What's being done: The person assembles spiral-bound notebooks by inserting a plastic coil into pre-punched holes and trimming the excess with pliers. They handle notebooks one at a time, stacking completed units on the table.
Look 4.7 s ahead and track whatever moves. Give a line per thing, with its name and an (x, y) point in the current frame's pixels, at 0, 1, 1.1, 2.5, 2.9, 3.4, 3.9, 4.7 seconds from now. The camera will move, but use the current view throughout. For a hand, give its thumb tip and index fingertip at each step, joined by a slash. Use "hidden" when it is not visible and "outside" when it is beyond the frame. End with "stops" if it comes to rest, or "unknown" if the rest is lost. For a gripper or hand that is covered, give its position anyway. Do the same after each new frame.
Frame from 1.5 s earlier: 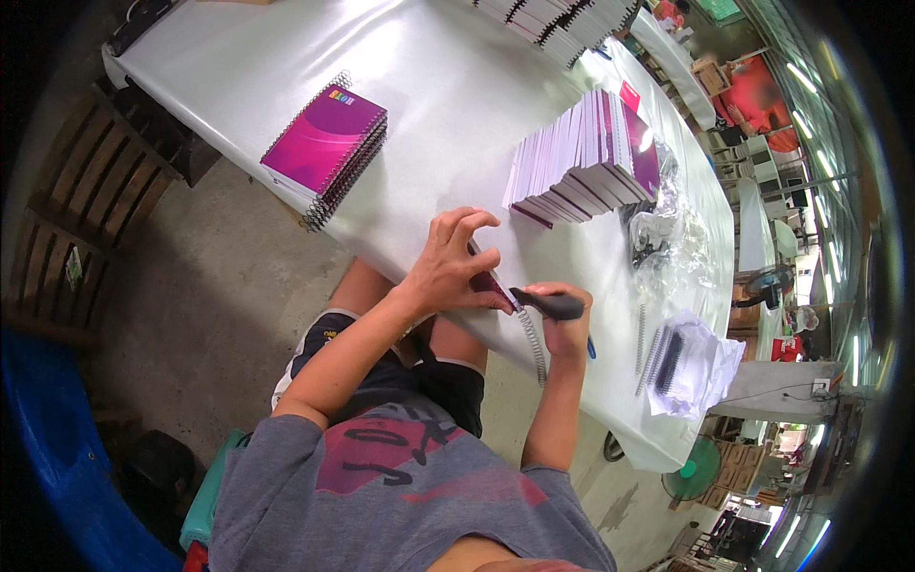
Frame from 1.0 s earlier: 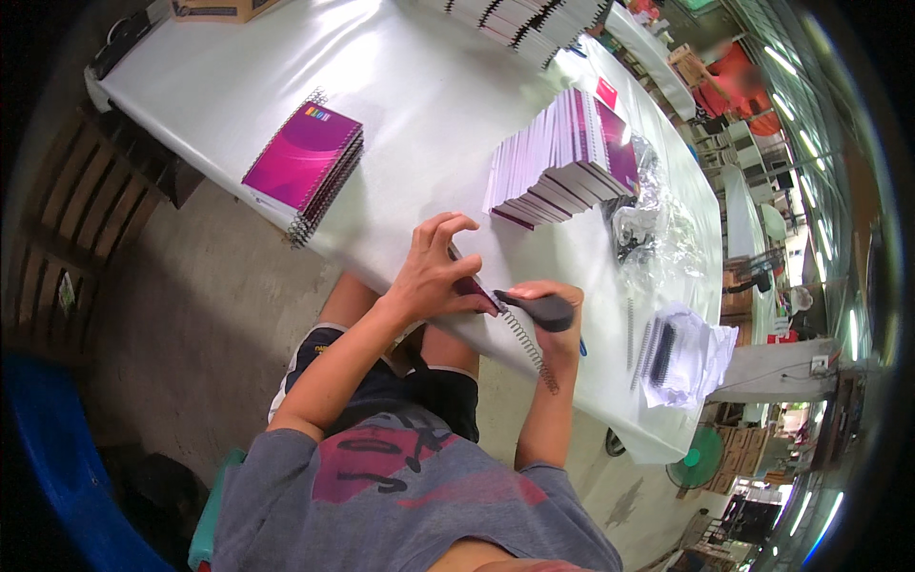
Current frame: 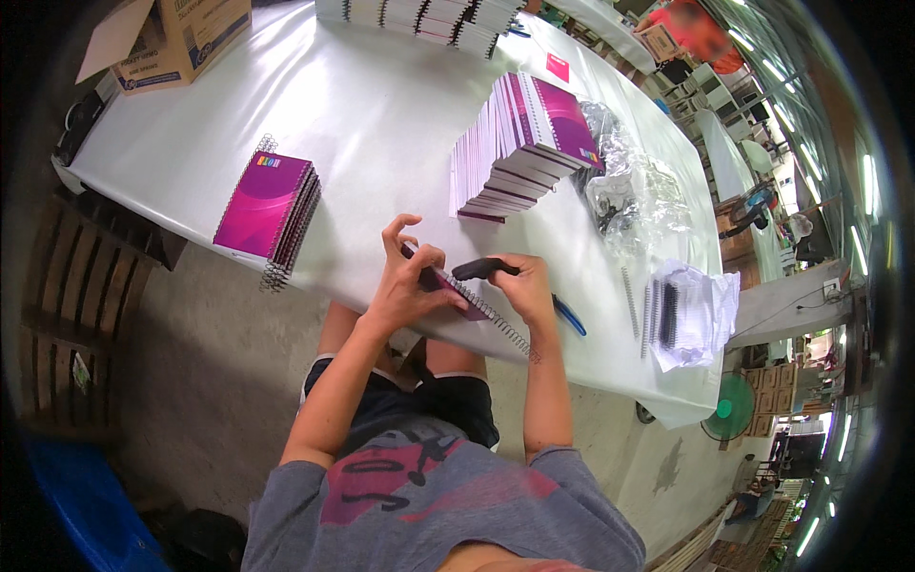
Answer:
purple notebook: (446, 289) (435, 294) (432, 292) (432, 289) (428, 260) (461, 273) (474, 266) (466, 258)
black spiral coil: (488, 312) (475, 314) (470, 312) (447, 291) (444, 251) (476, 266) (488, 262) (488, 262)
black rubber pad: (483, 269) (439, 257) (439, 253) (529, 254) (587, 270) stops
blue-handled pliers: (565, 312) (565, 312) (565, 312) (565, 312) (565, 312) (596, 321) (507, 334) (491, 343)
left hand: (465, 305)/(440, 266) (448, 304)/(411, 246) (447, 304)/(409, 246) (403, 254)/(398, 242) (382, 250)/(378, 234) (437, 268)/(434, 254) (458, 288)/(458, 261) (459, 297)/(457, 273)
right hand: (491, 275)/(480, 272) (461, 267)/(450, 252) (461, 264)/(451, 250) (550, 275)/(553, 250) (577, 298)/(600, 277) (567, 325)/(579, 307) (483, 353)/(493, 316) (471, 360)/(478, 321)

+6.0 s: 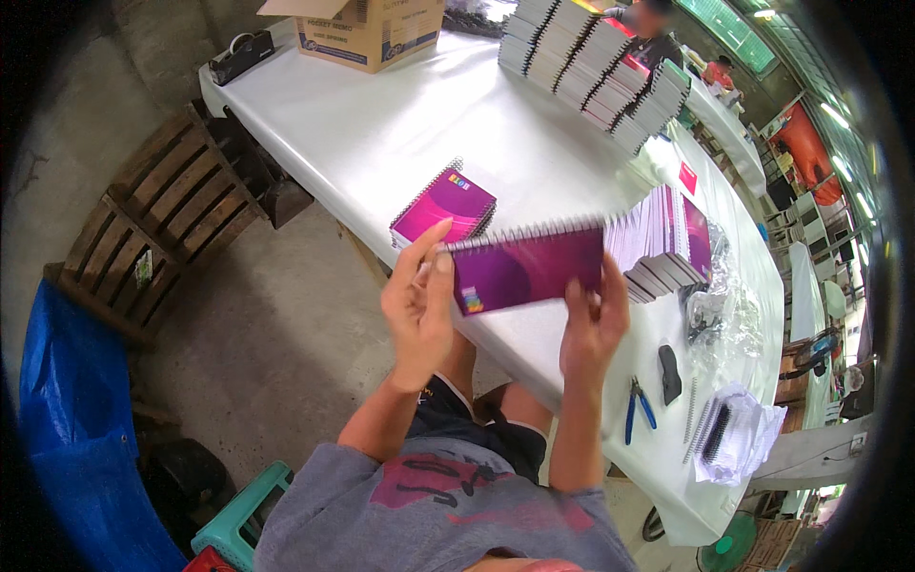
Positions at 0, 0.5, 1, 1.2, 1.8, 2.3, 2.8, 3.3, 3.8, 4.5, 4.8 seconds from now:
purple notebook: (526, 270) (448, 215) (446, 213) stops
black spiral coil: (529, 230) (430, 187) (428, 186) (435, 183) (428, 186) (428, 186) (428, 186) (428, 186) hidden hidden hidden
purple notebook: (696, 237) (696, 237) (696, 237) (696, 237) (691, 229) (704, 240) (618, 332) (554, 337) (557, 342) (557, 335) (550, 331)
black spiral coil: (691, 410) (691, 410) (691, 410) (691, 410) (691, 410) (691, 410) (691, 410) (687, 400) (641, 396) (611, 395) (607, 397)
left hand: (444, 256)/(448, 229) (402, 218)/(398, 209) (374, 215)/(393, 195) (391, 197)/(420, 194) (276, 234)/(293, 202) (439, 258)/(439, 231) (628, 329)/(646, 301) (572, 369)/(605, 350) (583, 362)/(577, 335) (585, 360)/(573, 324) (577, 352)/(570, 316)
right hand: (566, 286)/(597, 250) (476, 197)/(486, 182) (510, 181)/(493, 180) (508, 187)/(487, 187) (677, 217)/(700, 214) (705, 249)/(707, 254) (600, 368)/(634, 345) (683, 396)/(694, 384) (628, 390)/(633, 377) (588, 360)/(591, 350) (578, 353)/(586, 352)

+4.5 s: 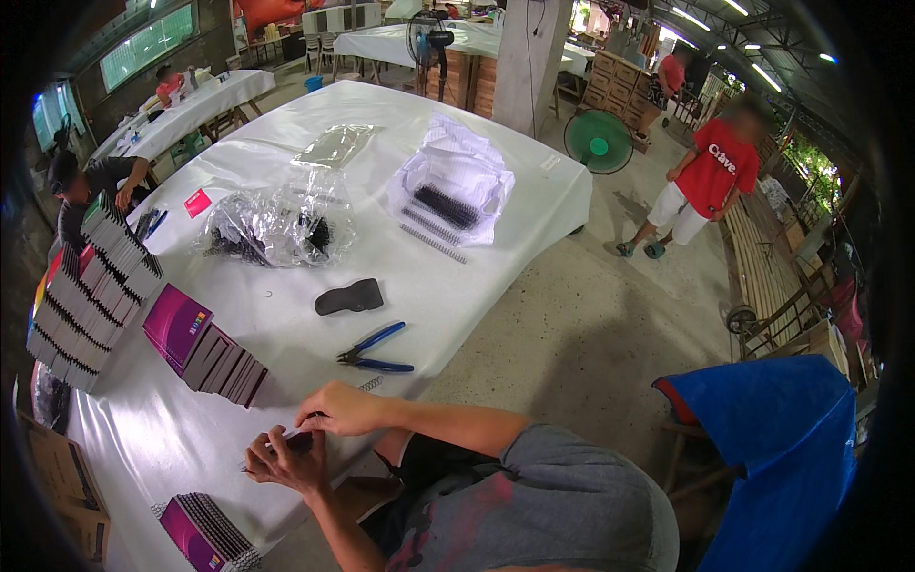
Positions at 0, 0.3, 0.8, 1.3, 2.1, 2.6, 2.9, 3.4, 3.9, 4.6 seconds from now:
black rubber pad: (349, 297) (349, 297) (349, 297) (349, 297) (345, 295) (339, 417) (332, 431) (313, 411) (308, 425) (299, 419)
purple notebook: (293, 445) (292, 448) (297, 436) (298, 449) (316, 450) (312, 455) (304, 453) (305, 447) (288, 451) (299, 443)
black spiral coil: (350, 396) (356, 395) (355, 404) (361, 394) (368, 423) (346, 439) (357, 442) (351, 420) (348, 425) (344, 422)
left hand: (314, 422)/(278, 433) (309, 424)/(273, 432) (312, 427)/(278, 422) (309, 431)/(284, 440) (341, 439)/(302, 435) (334, 445)/(304, 445) (314, 448)/(301, 447) (314, 443)/(293, 437) (303, 438)/(280, 443) (303, 439)/(280, 441)
right hand: (306, 433)/(300, 423) (300, 440)/(304, 424) (310, 423)/(307, 414) (305, 430)/(310, 422) (366, 300)/(353, 280) (349, 422)/(331, 421) (344, 432)/(326, 432) (334, 407)/(318, 406) (320, 425)/(305, 421) (313, 425)/(301, 419)

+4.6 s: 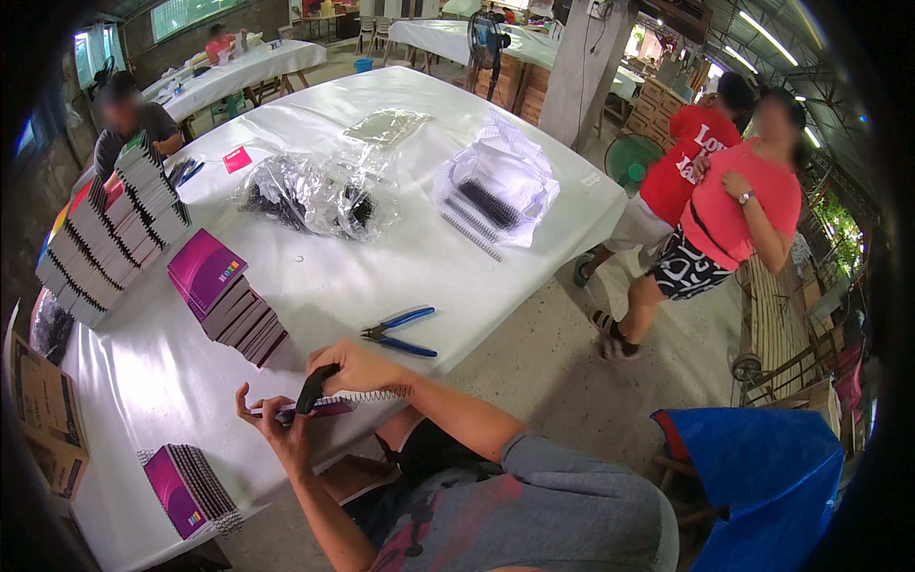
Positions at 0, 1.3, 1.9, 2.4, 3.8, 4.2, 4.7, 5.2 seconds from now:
black rubber pad: (315, 386) (298, 391) (292, 386) (286, 387) (277, 407) (410, 266) (415, 272) (415, 272)
purple notebook: (307, 410) (318, 411) (315, 409) (316, 412) (307, 417) (312, 410) (304, 382) (310, 383)
black spiral coil: (357, 396) (340, 400) (333, 401) (331, 404) (323, 414) (314, 399) (298, 375) (308, 373)
left hand: (311, 407)/(287, 405) (315, 409)/(275, 399) (307, 408)/(264, 396) (316, 412)/(268, 400) (289, 416)/(269, 400) (259, 408)/(259, 405) (272, 413)/(260, 406) (286, 410)/(275, 409)
right hand: (327, 394)/(316, 386) (318, 392)/(307, 384) (311, 385)/(302, 377) (307, 386)/(296, 374) (298, 397)/(282, 392) (430, 277)/(417, 259) (398, 352)/(391, 317) (402, 348)/(401, 316)

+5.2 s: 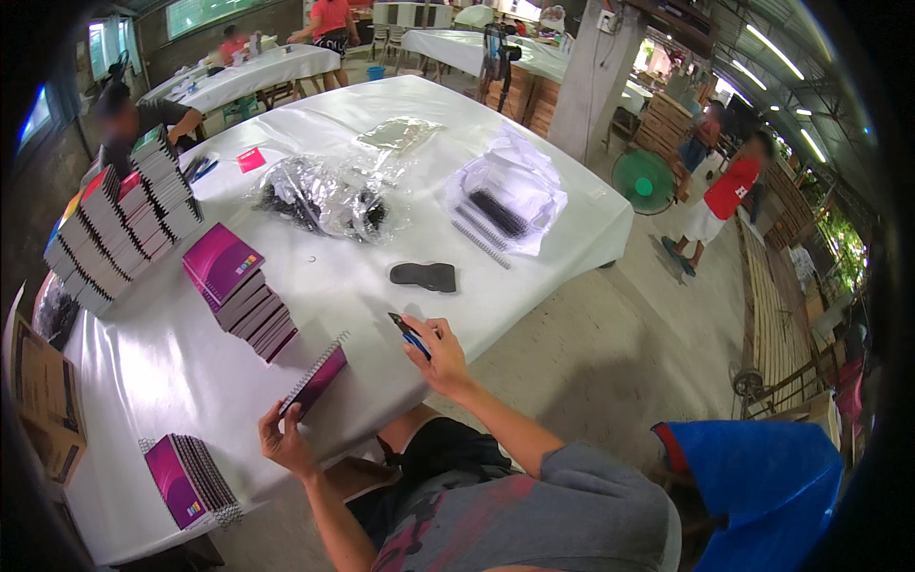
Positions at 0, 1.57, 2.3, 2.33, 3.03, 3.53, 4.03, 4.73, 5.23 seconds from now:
blue-handled pliers: (412, 337) (334, 424) (342, 419) (346, 415) (413, 326) stops
purple notebook: (316, 382) (301, 384) (295, 385) (299, 384) (322, 422) (189, 421) (181, 496) (179, 478) (174, 481)
black spiral coil: (315, 372) (307, 372) (296, 376) (296, 375) (306, 399) (208, 434) (165, 497) (159, 475) (159, 489)
left hand: (291, 407)/(280, 406) (312, 404)/(297, 409) (293, 409)/(280, 410) (288, 410)/(276, 409) (268, 454)/(253, 452) (200, 547)/(178, 546) (183, 526)/(170, 508) (174, 515)/(174, 498) (175, 569)/(159, 551)
right hand: (408, 349)/(408, 318) (348, 428)/(322, 401) (347, 437)/(333, 411) (352, 433)/(336, 404) (351, 415)/(341, 360) (159, 393)/(134, 369) (160, 477)/(129, 476) (155, 419)/(158, 434) (143, 400)/(125, 377)

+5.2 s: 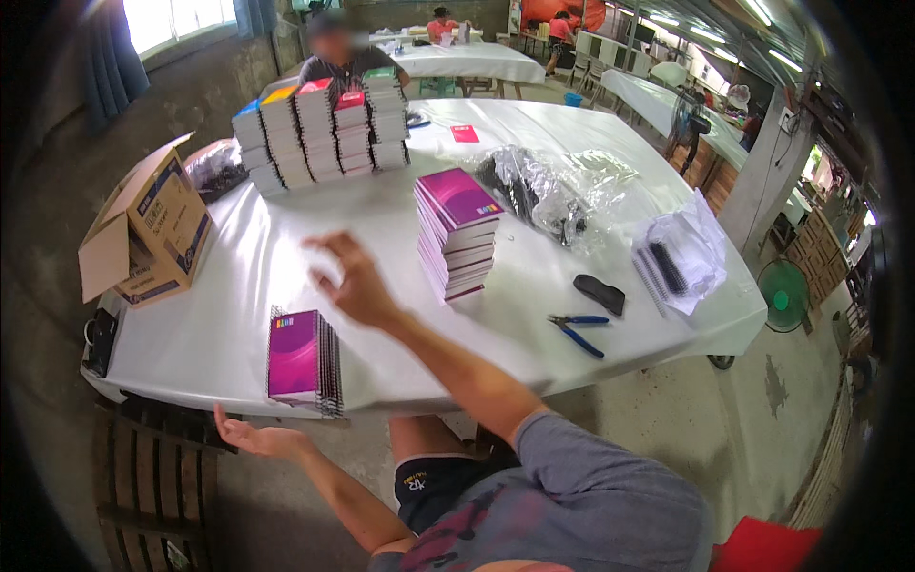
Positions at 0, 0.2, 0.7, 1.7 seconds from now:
purple notebook: (459, 197) (459, 197) (472, 163) (447, 320)
left hand: (229, 423)/(222, 400) (234, 421)/(218, 411) (338, 370)/(321, 373) (409, 336)/(407, 316)
right hand: (321, 270)/(316, 243) (445, 173)/(460, 151) (486, 170)/(492, 149) (453, 322)/(465, 281)

